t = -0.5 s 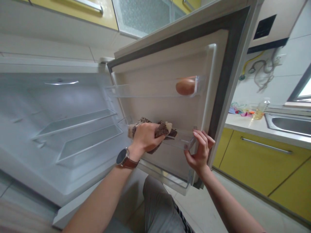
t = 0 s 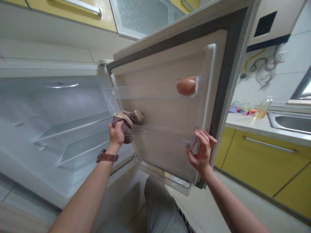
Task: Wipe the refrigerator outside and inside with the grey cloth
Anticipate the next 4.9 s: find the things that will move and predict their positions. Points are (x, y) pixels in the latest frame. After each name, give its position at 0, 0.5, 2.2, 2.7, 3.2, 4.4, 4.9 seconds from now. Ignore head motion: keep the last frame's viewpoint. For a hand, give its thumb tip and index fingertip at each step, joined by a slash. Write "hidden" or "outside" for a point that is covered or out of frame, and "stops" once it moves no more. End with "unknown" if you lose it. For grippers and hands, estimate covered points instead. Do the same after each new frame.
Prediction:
grey-brown patterned cloth: (126, 123) (103, 149) (150, 155) (169, 166) (103, 142) (133, 127) (132, 128)
left hand: (119, 120)/(124, 121) (92, 140)/(103, 139) (137, 144)/(142, 142) (156, 147)/(166, 146) (91, 141)/(100, 133) (146, 130)/(141, 128) (146, 130)/(142, 126)
right hand: (190, 146)/(195, 133) (189, 144)/(195, 131) (193, 164)/(190, 142) (205, 161)/(193, 139) (192, 161)/(192, 141) unknown

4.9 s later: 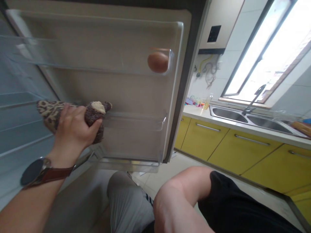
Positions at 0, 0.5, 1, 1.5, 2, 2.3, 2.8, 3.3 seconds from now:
grey-brown patterned cloth: (74, 118) (78, 120) (79, 117) (124, 124) (122, 125) (93, 120) (89, 121) (138, 125)
white refrigerator door: (114, 89) (114, 89) (121, 89) (121, 88) (123, 89) (125, 89) stops
left hand: (101, 120)/(95, 115) (102, 120)/(95, 115) (103, 118)/(97, 117) (142, 116)/(135, 123) (138, 108)/(136, 120) (104, 109)/(98, 117) (102, 110)/(94, 118) (162, 123)/(154, 123)

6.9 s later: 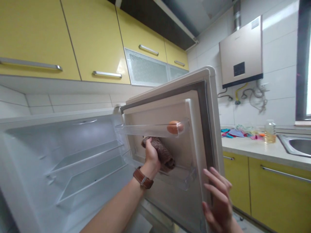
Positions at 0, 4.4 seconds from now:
white refrigerator door: (163, 155) (177, 152)
right hand: (203, 195)/(205, 184) (213, 167)/(220, 158)

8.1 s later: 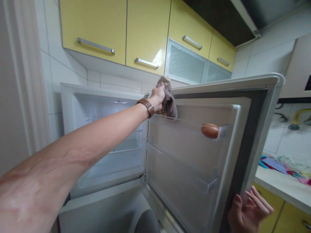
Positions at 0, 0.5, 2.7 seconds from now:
grey-brown patterned cloth: hidden (178, 77) (182, 119)
right hand: (232, 196)/(246, 194) (225, 196)/(247, 198) (227, 196)/(247, 198)

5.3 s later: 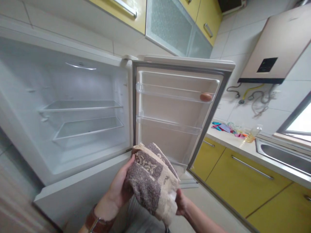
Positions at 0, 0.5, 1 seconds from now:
left hand: (140, 158)/(146, 157) (149, 179)/(147, 166) (139, 182)/(143, 181)
right hand: (180, 189)/(158, 191) (165, 181)/(158, 183) unknown

